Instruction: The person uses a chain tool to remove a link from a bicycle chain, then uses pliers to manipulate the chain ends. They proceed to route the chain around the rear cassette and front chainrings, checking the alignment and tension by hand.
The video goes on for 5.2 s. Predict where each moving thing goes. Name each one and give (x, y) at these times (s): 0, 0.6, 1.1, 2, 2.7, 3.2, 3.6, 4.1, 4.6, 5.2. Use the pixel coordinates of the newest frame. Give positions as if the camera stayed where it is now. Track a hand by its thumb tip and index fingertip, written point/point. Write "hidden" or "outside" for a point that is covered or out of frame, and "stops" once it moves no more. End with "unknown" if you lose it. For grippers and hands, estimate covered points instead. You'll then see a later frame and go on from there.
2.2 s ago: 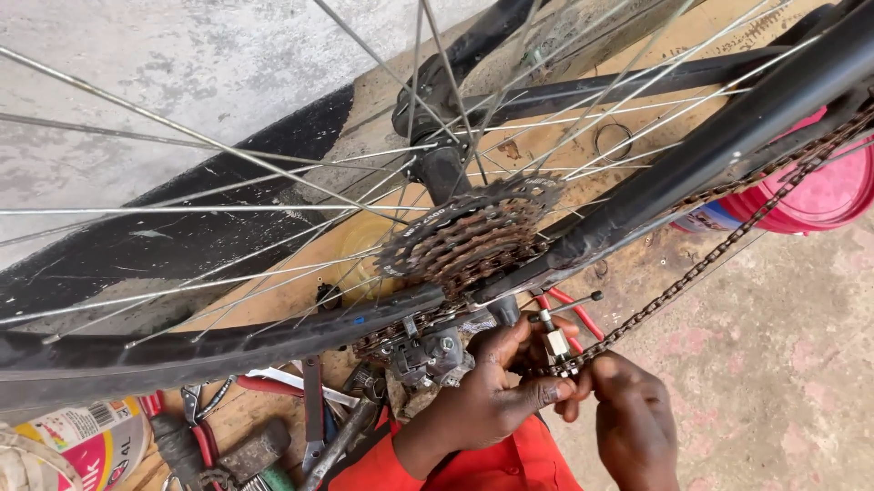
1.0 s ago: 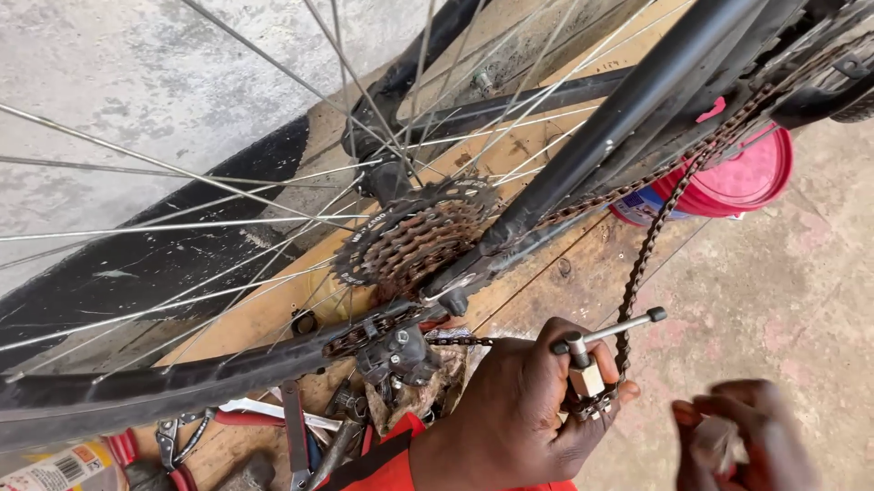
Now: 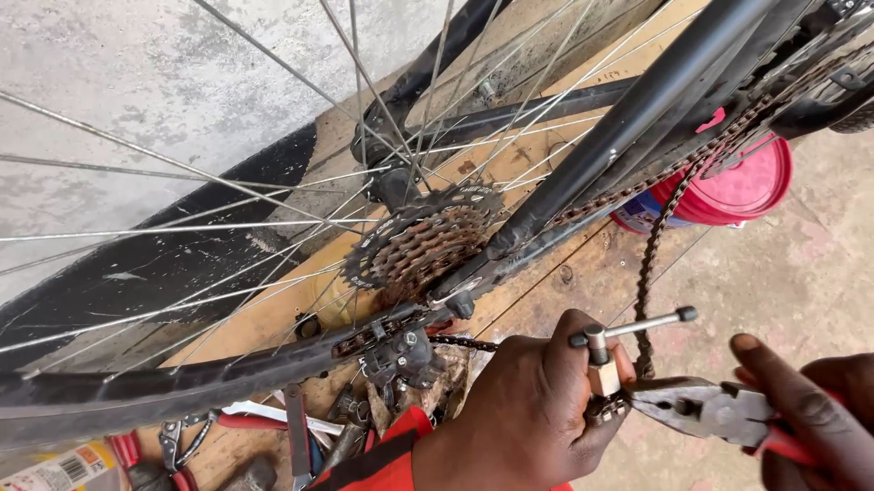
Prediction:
metal chain tool with T-handle: (602, 371) (595, 378) (596, 385) (599, 381) hidden hidden (550, 402) (557, 350) (585, 351) (603, 356)
red-handled pliers: (732, 413) (674, 345) (489, 351) stops
rusty bicycle chain: (643, 361) (643, 363) (637, 360) (598, 306) (621, 235) (626, 249) (618, 245) (617, 196) (669, 146) (644, 229)
left hand: (619, 399)/(618, 356) (618, 442)/(619, 380) (627, 416)/(611, 380) (615, 418)/(631, 350) (601, 408)/(597, 399) (610, 414)/(618, 370) (620, 422)/(629, 352) (622, 358)/(595, 334) (620, 347)/(618, 345) (616, 314)/(652, 277)
right hand: (774, 402)/(752, 331) (660, 368)/(657, 352) (583, 385)/(574, 346) (587, 408)/(708, 446) (518, 440)/(580, 391) (512, 368)/(579, 362) (532, 394)/(495, 369) (568, 337)/(519, 357) (602, 304)/(525, 333) (600, 363)/(575, 355)

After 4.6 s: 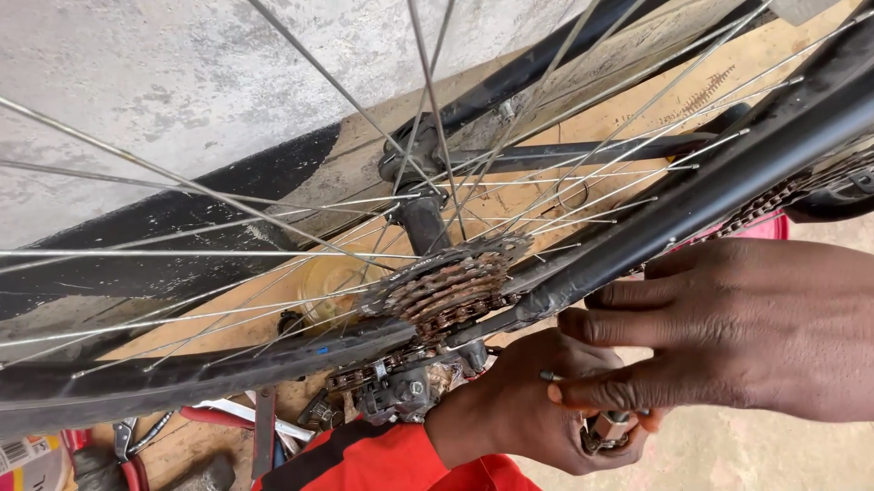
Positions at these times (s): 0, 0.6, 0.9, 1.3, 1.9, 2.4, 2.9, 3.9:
metal chain tool with T-handle: (612, 423) (625, 427) (629, 428) (636, 430) (636, 406) (610, 344) (604, 331) (609, 307)
rusty bicycle chain: (724, 229) (664, 291) (660, 288) (667, 276) (610, 311) (648, 299) (657, 315) (644, 338)
left hand: (643, 420)/(640, 417) (624, 371)/(665, 341) (655, 451)/(679, 408) (665, 437)/(679, 437) (658, 411)/(630, 396) (667, 381)/(633, 379) (660, 380)/(637, 369) (670, 383)/(651, 335)
right hand: (644, 384)/(558, 399) (624, 436)/(599, 423) (629, 435)/(618, 416) (639, 427)/(644, 404) (637, 421)/(658, 407) (705, 381)/(720, 317) (656, 404)/(657, 382) (650, 355)/(656, 355)

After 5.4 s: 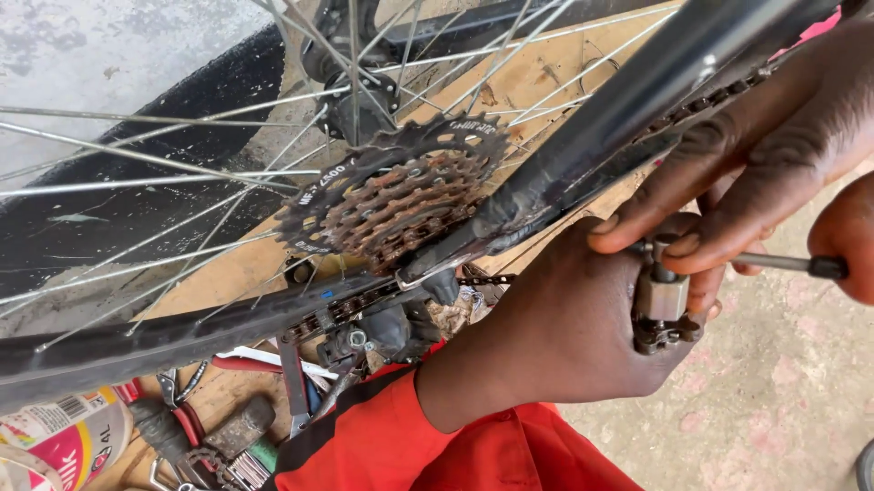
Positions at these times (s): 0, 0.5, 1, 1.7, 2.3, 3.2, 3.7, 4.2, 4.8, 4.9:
metal chain tool with T-handle: (662, 293) (655, 285) (660, 303) (679, 295) (687, 271) (697, 241) (680, 268) (656, 242) (668, 217) (672, 216)
rusty bicycle chain: (679, 330) (674, 321) (677, 339) (636, 207) (651, 166) (655, 186) (682, 287) (729, 192) (709, 249) (709, 252)
left hand: (700, 313)/(708, 300) (694, 309)/(691, 299) (696, 321)/(765, 249) (708, 304)/(711, 261) (651, 226)/(648, 219) (658, 238)/(666, 224) (673, 289)/(695, 276) (718, 308)/(692, 264) (709, 298)/(700, 263) (711, 297)/(699, 261)

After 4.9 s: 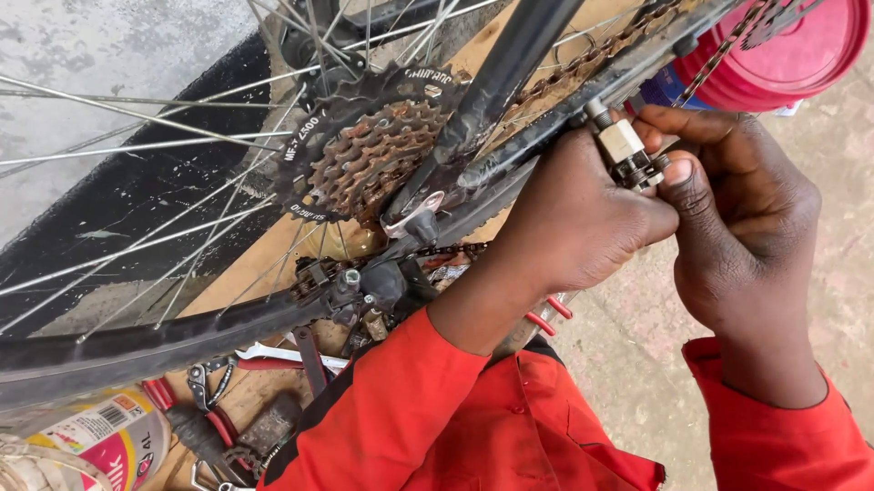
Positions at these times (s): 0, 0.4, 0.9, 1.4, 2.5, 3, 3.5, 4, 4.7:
metal chain tool with T-handle: (620, 140) (620, 149) (652, 210) (650, 218) (633, 233) (622, 248) (634, 212) (630, 210) (641, 226)
rusty bicycle chain: (657, 166) (654, 178) (677, 234) (675, 240) (652, 265) (646, 277) (652, 231) (652, 132) (699, 80)
left hand: (668, 211)/(650, 177) (659, 214)/(644, 180) (674, 220)/(678, 154) (656, 244)/(673, 172) (660, 247)/(674, 225) (653, 258)/(675, 234) (651, 241)/(638, 229) (653, 242)/(656, 216) (633, 253)/(650, 226)
right hand: (671, 161)/(656, 115) (669, 172)/(662, 122) (684, 207)/(699, 151) (830, 182)/(744, 138) (751, 234)/(657, 236) (761, 231)/(641, 237) (691, 276)/(626, 208) (696, 155)/(655, 161) (642, 231)/(575, 204)

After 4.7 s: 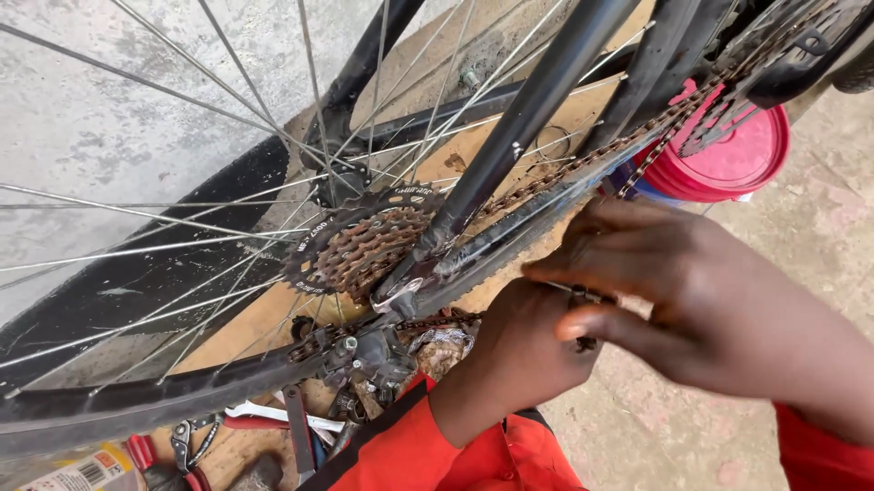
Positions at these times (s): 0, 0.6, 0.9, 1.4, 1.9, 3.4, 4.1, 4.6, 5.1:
metal chain tool with T-handle: (584, 300) (575, 324) (558, 313) (531, 297) (508, 330) hidden hidden hidden hidden
rusty bicycle chain: (630, 184) (657, 143) (641, 164) (575, 249) (530, 326) (580, 271) (569, 261) stops
left hand: (589, 320)/(600, 298) (576, 322)/(566, 318) (583, 317)/(588, 264) (576, 325)/(564, 307) (510, 299)/(546, 313) (541, 292)/(565, 275) (525, 283)/(552, 270) stops
right hand: (566, 310)/(525, 284) (539, 282)/(562, 273) (566, 286)/(540, 274) (620, 292)/(622, 337) (534, 330)/(526, 321) (587, 275)/(585, 242) (583, 283)/(612, 252) (557, 299)/(558, 288) (553, 319)/(556, 294)

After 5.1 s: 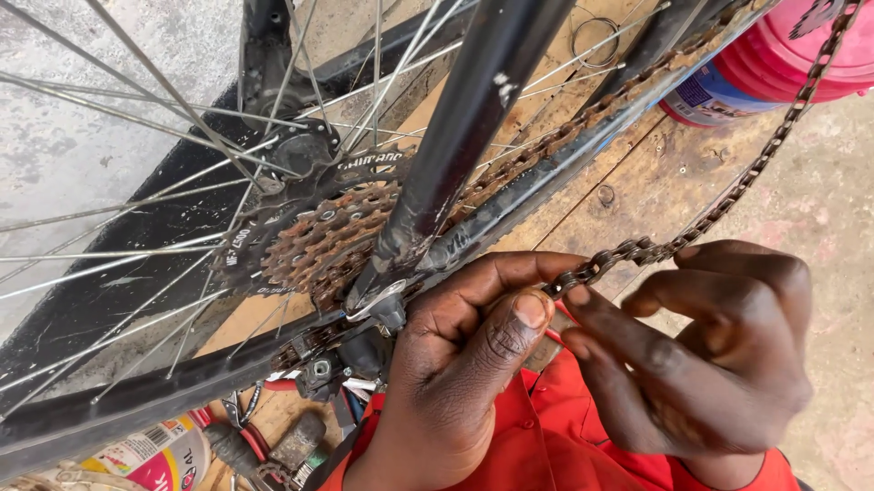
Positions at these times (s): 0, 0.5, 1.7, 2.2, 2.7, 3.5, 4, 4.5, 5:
rusty bicycle chain: (604, 261) (607, 271) (618, 340) (604, 329) (583, 299) (582, 298) (621, 364) (585, 323) (588, 201)
left hand: (533, 303)/(577, 266) (540, 308)/(579, 273) (588, 359)/(603, 344) (569, 350)/(588, 347) (546, 312)/(576, 314) (547, 308)/(569, 294) (591, 377)/(557, 397) (566, 340)/(552, 356) (523, 302)/(502, 263)
right hand: (577, 339)/(584, 299) (642, 317)/(646, 235) (630, 336)/(628, 342) (608, 336)/(594, 327) (577, 309)/(570, 297) (581, 302)/(586, 311) (652, 351)/(615, 331) (611, 306)/(597, 305) (630, 296)/(622, 279)

